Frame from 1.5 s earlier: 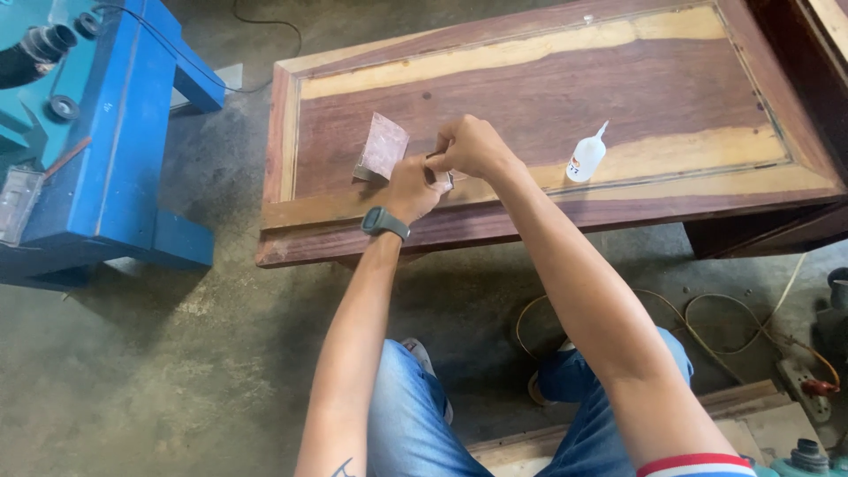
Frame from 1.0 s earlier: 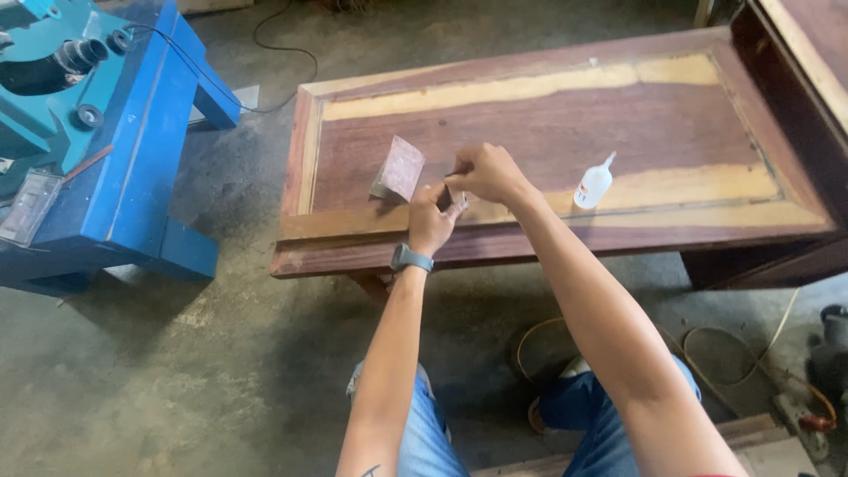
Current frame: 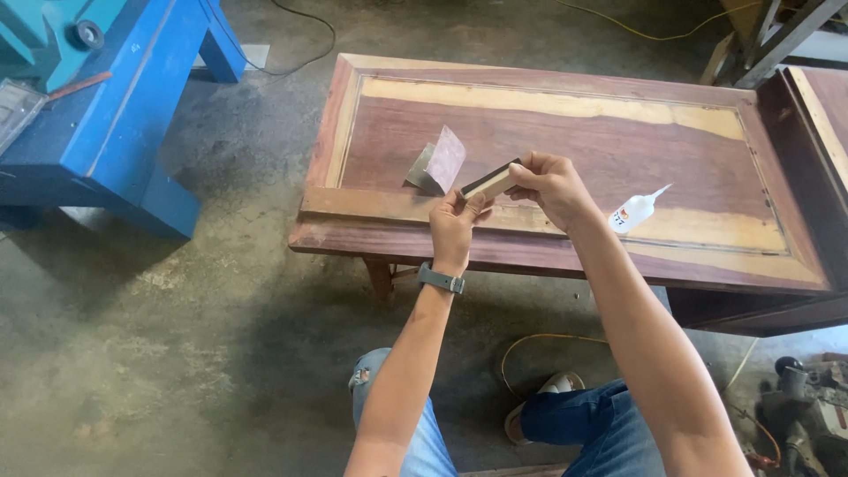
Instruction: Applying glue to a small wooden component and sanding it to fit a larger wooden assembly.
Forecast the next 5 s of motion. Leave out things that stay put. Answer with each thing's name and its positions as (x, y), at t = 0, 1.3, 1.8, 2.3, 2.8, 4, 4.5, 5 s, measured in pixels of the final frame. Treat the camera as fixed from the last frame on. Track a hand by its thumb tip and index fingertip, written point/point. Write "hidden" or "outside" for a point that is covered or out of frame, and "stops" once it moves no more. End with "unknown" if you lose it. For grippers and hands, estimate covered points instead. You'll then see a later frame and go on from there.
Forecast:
small pale wooden block: (494, 187) (497, 204) (503, 207) (504, 208) (500, 207) (483, 210) (488, 198) (491, 196)
dark sandpaper strip: (489, 178) (496, 197) (507, 200) (505, 199) (503, 201) (477, 220) (478, 190) (499, 190)
left hand: (485, 189)/(482, 192) (498, 206)/(494, 193) (502, 210)/(489, 172) (511, 208)/(495, 197) (501, 204)/(493, 197) (488, 195)/(475, 160) (500, 199)/(499, 189) (500, 200)/(495, 194)
right hand: (509, 166)/(510, 172) (518, 202)/(511, 194) (510, 216)/(501, 207) (506, 212)/(498, 208) (503, 215)/(500, 206) (480, 220)/(481, 211) (488, 212)/(484, 212) (489, 209)/(490, 202)

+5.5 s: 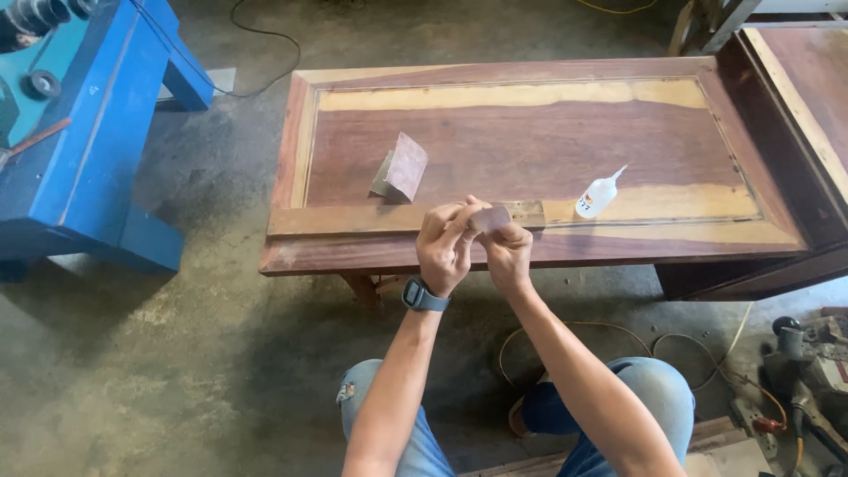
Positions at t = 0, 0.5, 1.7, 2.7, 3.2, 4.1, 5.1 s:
small pale wooden block: (482, 225) (460, 208) (447, 214) (456, 216) (456, 218) (457, 218) (447, 216)
dark sandpaper strip: (490, 219) (451, 200) (452, 225) (457, 227) (466, 227) (473, 221) (448, 225)
left hand: (481, 226)/(479, 207) (471, 211)/(465, 207) (444, 211)/(441, 209) (451, 214)/(447, 210) (447, 216)/(448, 215) (438, 221)/(446, 218) (441, 210)/(419, 214)
right hand: (462, 227)/(469, 225) (465, 225)/(466, 222) (457, 216)/(452, 205) (563, 226)/(588, 203) (464, 237)/(473, 214) (466, 231)/(468, 210) (464, 230)/(466, 224)

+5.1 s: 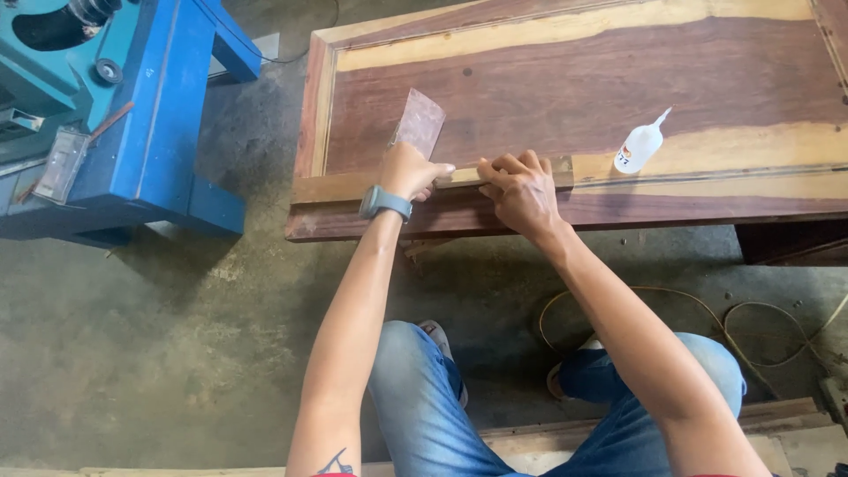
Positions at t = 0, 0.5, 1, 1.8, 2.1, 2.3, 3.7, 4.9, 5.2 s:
small pale wooden block: (462, 175) (465, 175) (461, 177) (466, 176) (464, 174) (459, 175) (464, 175) (436, 166) (433, 156)
left hand: (453, 170)/(433, 175) (452, 175)/(434, 181) (450, 172)/(432, 178) (462, 175)/(434, 177) (453, 170)/(430, 175) (448, 167)/(425, 173) (455, 169)/(444, 180) (427, 174)/(443, 167) (445, 173)/(442, 163)
right hand: (482, 190)/(485, 183) (485, 178)/(486, 169) (474, 178)/(482, 170) (473, 175)/(480, 170) (477, 174)/(483, 170) (475, 180)/(482, 172) (490, 176)/(486, 178) (435, 167)/(445, 156) (437, 154)/(432, 132)

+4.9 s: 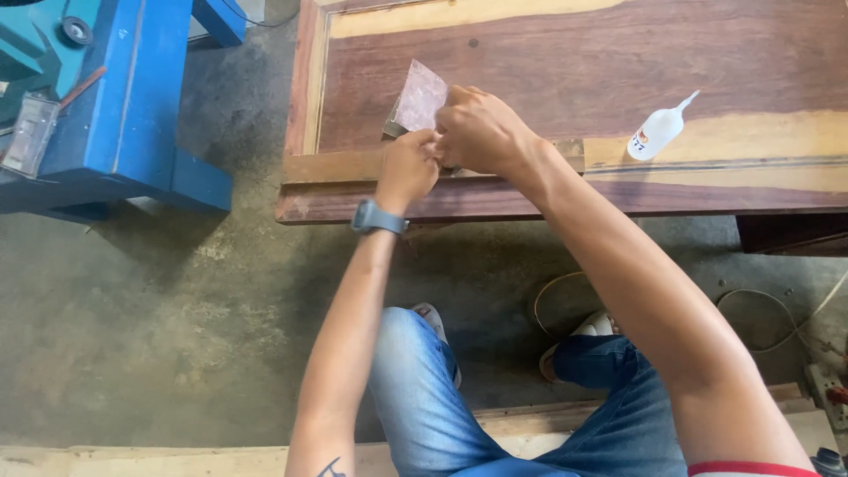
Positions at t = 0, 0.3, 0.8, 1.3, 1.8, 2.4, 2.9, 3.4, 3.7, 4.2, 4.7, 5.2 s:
dark sandpaper strip: (450, 172) (450, 172) (477, 161) (475, 155) (477, 145) (475, 140) (475, 138) (476, 138) (475, 138) (476, 137) (474, 138) (475, 150)
white glue bottle: (656, 133) (656, 133) (656, 133) (656, 133) (656, 133) (530, 201) (493, 206) (494, 203) (494, 200) (494, 200) (496, 199) (505, 189)
left hand: (426, 157)/(442, 149) (446, 157)/(443, 146) (454, 160)/(447, 139) (457, 161)/(449, 135) (454, 158)/(446, 136) (460, 158)/(443, 143) (457, 158)/(442, 145) stops
right hand: (435, 150)/(446, 138) (437, 136)/(432, 112) (494, 170)/(502, 136) (565, 138)/(576, 111) (618, 151)/(695, 119) (513, 222)/(540, 188) (484, 215)/(501, 200) (481, 210)/(498, 198) (481, 203)/(495, 194) (480, 204)/(496, 194) (482, 204)/(498, 190) (491, 198)/(504, 176)

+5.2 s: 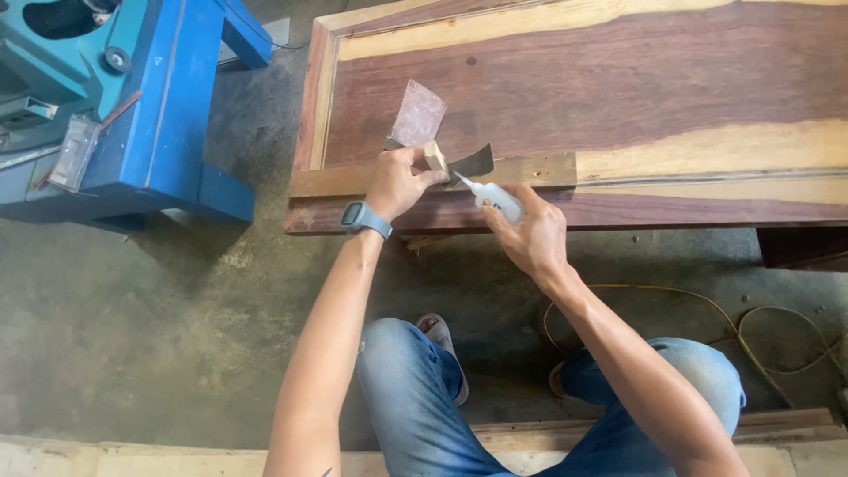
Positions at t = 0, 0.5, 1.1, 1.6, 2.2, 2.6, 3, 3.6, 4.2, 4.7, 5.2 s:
dark sandpaper strip: (470, 164) (472, 166) (470, 167) (469, 165) (463, 168) (465, 167) (468, 166) (468, 172) (461, 176) (448, 179) (421, 179)
white glue bottle: (498, 201) (488, 203) (482, 203) (481, 196) (483, 201) (483, 193) (490, 193) (652, 125) (656, 139) stops
right hand: (484, 210)/(498, 189) (477, 214)/(492, 188) (482, 214)/(478, 192) (484, 207)/(474, 186) (482, 215)/(477, 190) (483, 204)/(477, 180) (488, 205)/(485, 180) (621, 139)/(660, 112) (642, 160)/(736, 127) (522, 193)/(519, 167) (430, 148)/(442, 140)

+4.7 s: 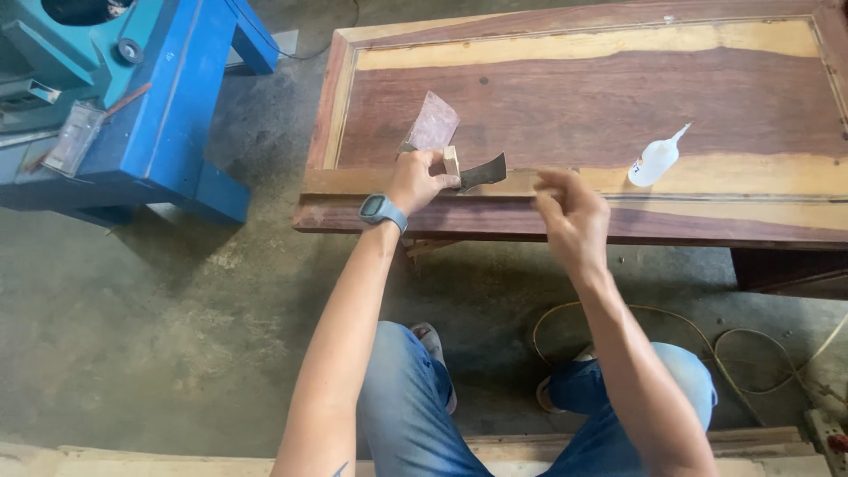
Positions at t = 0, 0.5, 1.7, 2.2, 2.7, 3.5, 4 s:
dark sandpaper strip: (482, 172) (462, 168) stops
left hand: (462, 180)/(453, 159) (459, 176)/(456, 170) (438, 164)/(443, 160) (425, 158)/(432, 131) (482, 133)/(477, 143) (477, 133)/(471, 144) (474, 132)/(453, 147)
right hand: (534, 198)/(534, 174) (443, 156)/(454, 149) (449, 147)/(458, 148) (445, 149)/(451, 150) (442, 159)/(456, 154) (447, 157)/(458, 143) (446, 159)/(454, 138)

